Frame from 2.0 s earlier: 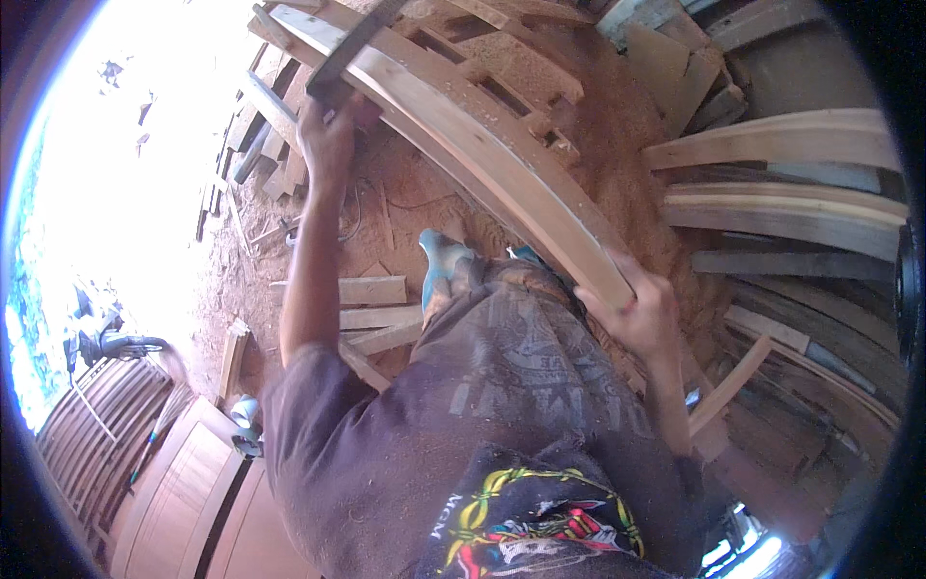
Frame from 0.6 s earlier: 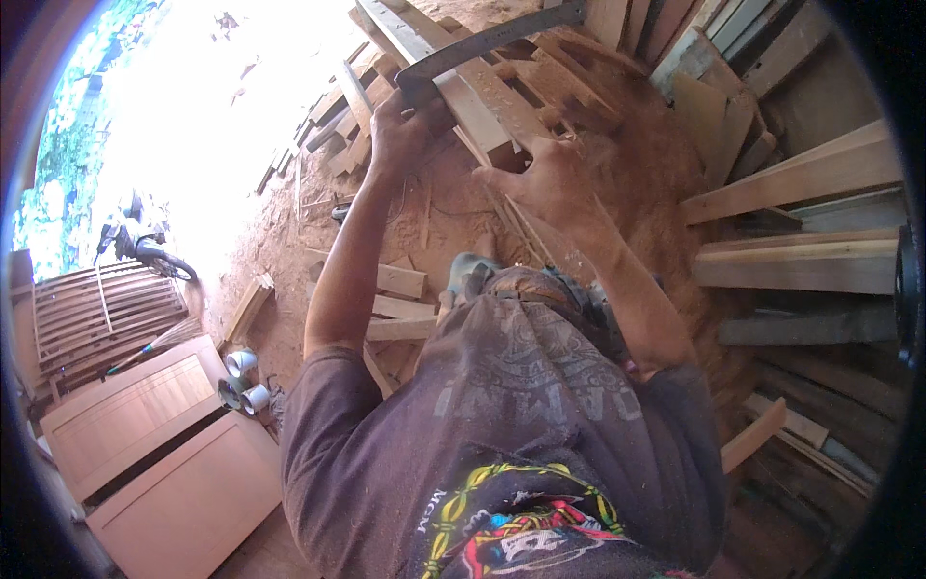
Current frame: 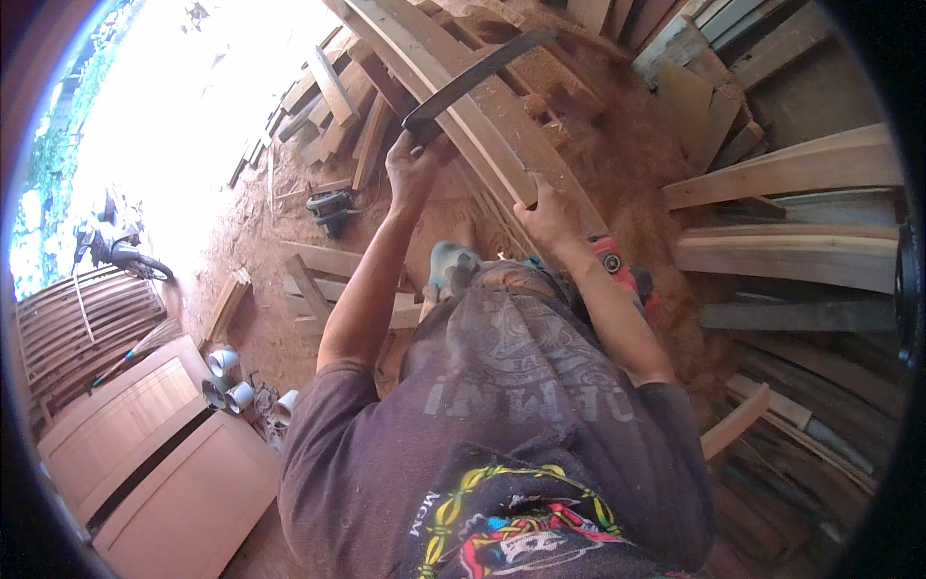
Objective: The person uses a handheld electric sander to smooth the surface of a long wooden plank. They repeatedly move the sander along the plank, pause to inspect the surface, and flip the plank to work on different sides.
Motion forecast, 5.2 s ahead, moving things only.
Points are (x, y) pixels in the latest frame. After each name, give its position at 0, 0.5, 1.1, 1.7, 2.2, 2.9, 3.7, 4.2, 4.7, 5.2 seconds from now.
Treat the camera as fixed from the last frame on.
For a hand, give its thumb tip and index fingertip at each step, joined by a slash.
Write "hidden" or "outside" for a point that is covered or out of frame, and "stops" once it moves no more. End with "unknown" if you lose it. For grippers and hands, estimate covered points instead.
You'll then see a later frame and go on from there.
long pale wooden plank: (456, 98) (438, 60) stops
metal try square: (463, 84) (332, 156) (453, 162) (478, 166) (483, 173) (467, 146) stops
red electric hand planer: (619, 275) (611, 292) (597, 257) (569, 223) (553, 196) (510, 133) (425, 41) (394, 10) outside outside
left hand: (443, 136)/(437, 121) (342, 174)/(336, 175) (471, 151)/(472, 166) (503, 166)/(487, 176) (507, 173)/(493, 184) (493, 149)/(476, 158) (486, 134)/(470, 147) (490, 139)/(473, 151) stops
right hand: (515, 203)/(531, 172) (622, 295)/(645, 279) (637, 273)/(614, 297) (599, 233)/(600, 271) (579, 195)/(581, 234) (518, 109)/(531, 150) (416, 0)/(421, 32) outside outside outside

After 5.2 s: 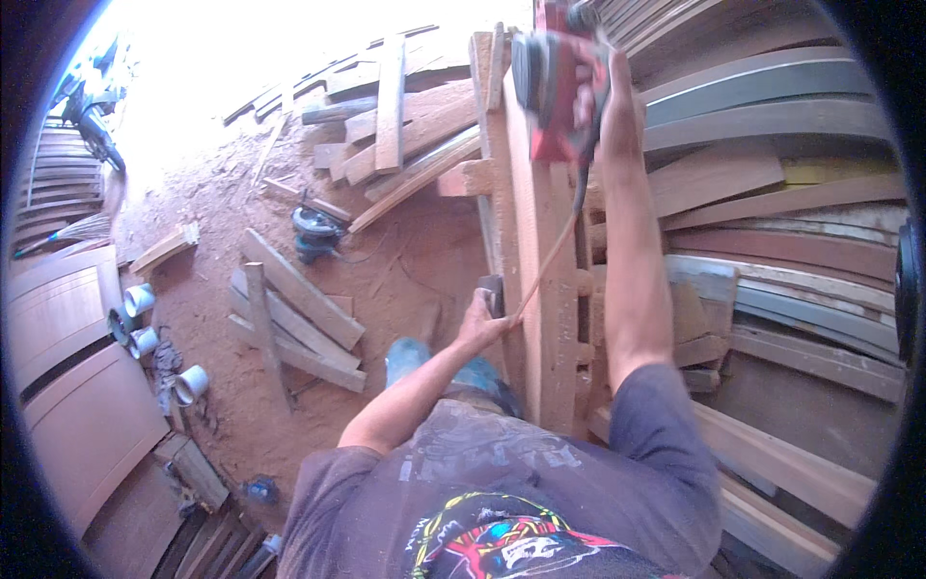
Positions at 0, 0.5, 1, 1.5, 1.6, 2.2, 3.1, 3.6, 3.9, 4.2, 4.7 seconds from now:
long pale wooden plank: (538, 217) (538, 217) (538, 217) (538, 217) (538, 217) (538, 217) (538, 217) (538, 217) (538, 217) (519, 272) (540, 261)
metal try square: (492, 294) (486, 279) (429, 124) (511, 125) (514, 129) (483, 76) (472, 266) (548, 367) (550, 369) (552, 372) (610, 388)
red electric hand planer: (558, 84) (619, 397) (585, 470) (572, 450) (571, 447) (559, 446) (570, 498) (554, 497) stops
left hand: (518, 316)/(494, 296) (507, 298)/(479, 282) (405, 190)/(403, 162) (483, 146)/(494, 133) (490, 151)/(502, 137) (478, 92)/(485, 79) (434, 315)/(430, 298) (501, 381)/(507, 374) (500, 382)/(512, 377) (505, 386)/(513, 381) (535, 415)/(544, 394)
right hand: (618, 51)/(578, 56) (643, 404)/(618, 398) (574, 468)/(563, 465) (558, 474)/(553, 469) (558, 475)/(552, 471) (554, 485)/(549, 481) (570, 515)/(554, 509) (549, 486)/(537, 480) (551, 483)/(563, 476) (517, 396)/(537, 387) (528, 430)/(560, 407)

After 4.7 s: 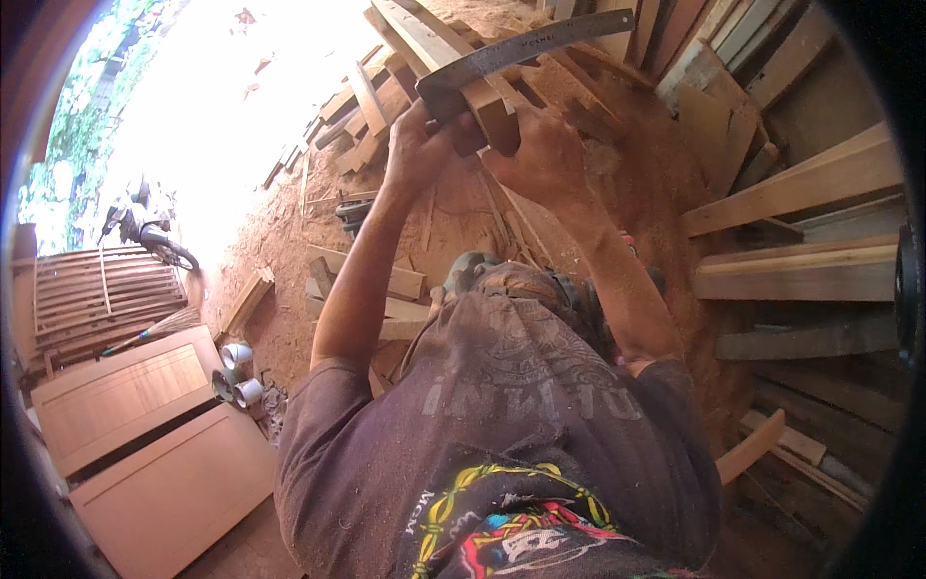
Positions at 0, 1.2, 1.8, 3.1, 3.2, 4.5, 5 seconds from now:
long pale wooden plank: (451, 69) (481, 114) (464, 91) (537, 26) (541, 28) (482, 45) (497, 132)
metal try square: (499, 55) (446, 25) (412, 21) (374, 225) (385, 239) (392, 267) (381, 240)
left hand: (462, 119)/(460, 101) (417, 73)/(416, 65) (402, 55)/(401, 51) (380, 230)/(378, 235) (388, 252)/(387, 259) (405, 285)/(405, 286) (396, 263)/(391, 264)
right hand: (484, 150)/(511, 124) (549, 239)/(563, 188) (574, 248)/(588, 177) (601, 27)/outside (596, 27)/outside (510, 95)/(524, 55) (574, 259)/(593, 242)

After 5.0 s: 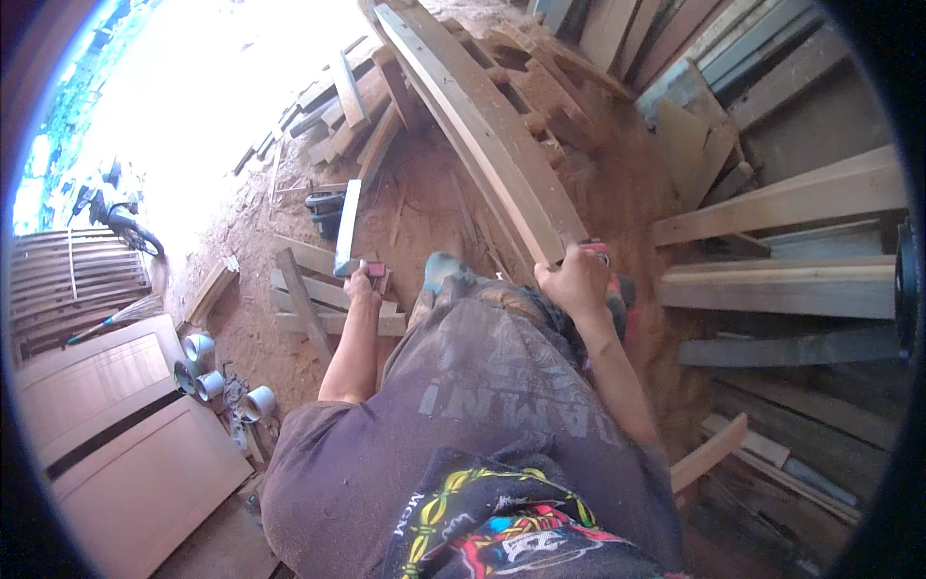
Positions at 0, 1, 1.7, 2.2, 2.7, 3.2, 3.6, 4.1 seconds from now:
long pale wooden plank: (475, 133) (446, 89) stops
metal try square: (347, 234) (363, 239) (353, 237) (329, 109) (395, 59) (392, 76) (326, 93) (309, 121)
red electric hand planer: (611, 287) (613, 289) (543, 223) (495, 140) (503, 139) (452, 74) (427, 47) (416, 32)
left hand: (361, 258)/(357, 259) (380, 269)/(374, 269) (368, 267)/(363, 268) (342, 141)/(340, 142) (405, 56)/(400, 54) (394, 61)/(389, 59) (343, 103)/(337, 105) (324, 140)/(319, 142)
right hand: (543, 263)/(563, 248) (651, 297)/(622, 310) (580, 235)/(575, 267) (532, 153)/(529, 185) (545, 174)/(538, 202) (489, 97)/(494, 126) (460, 54)/(466, 84) (438, 23)/(440, 50)

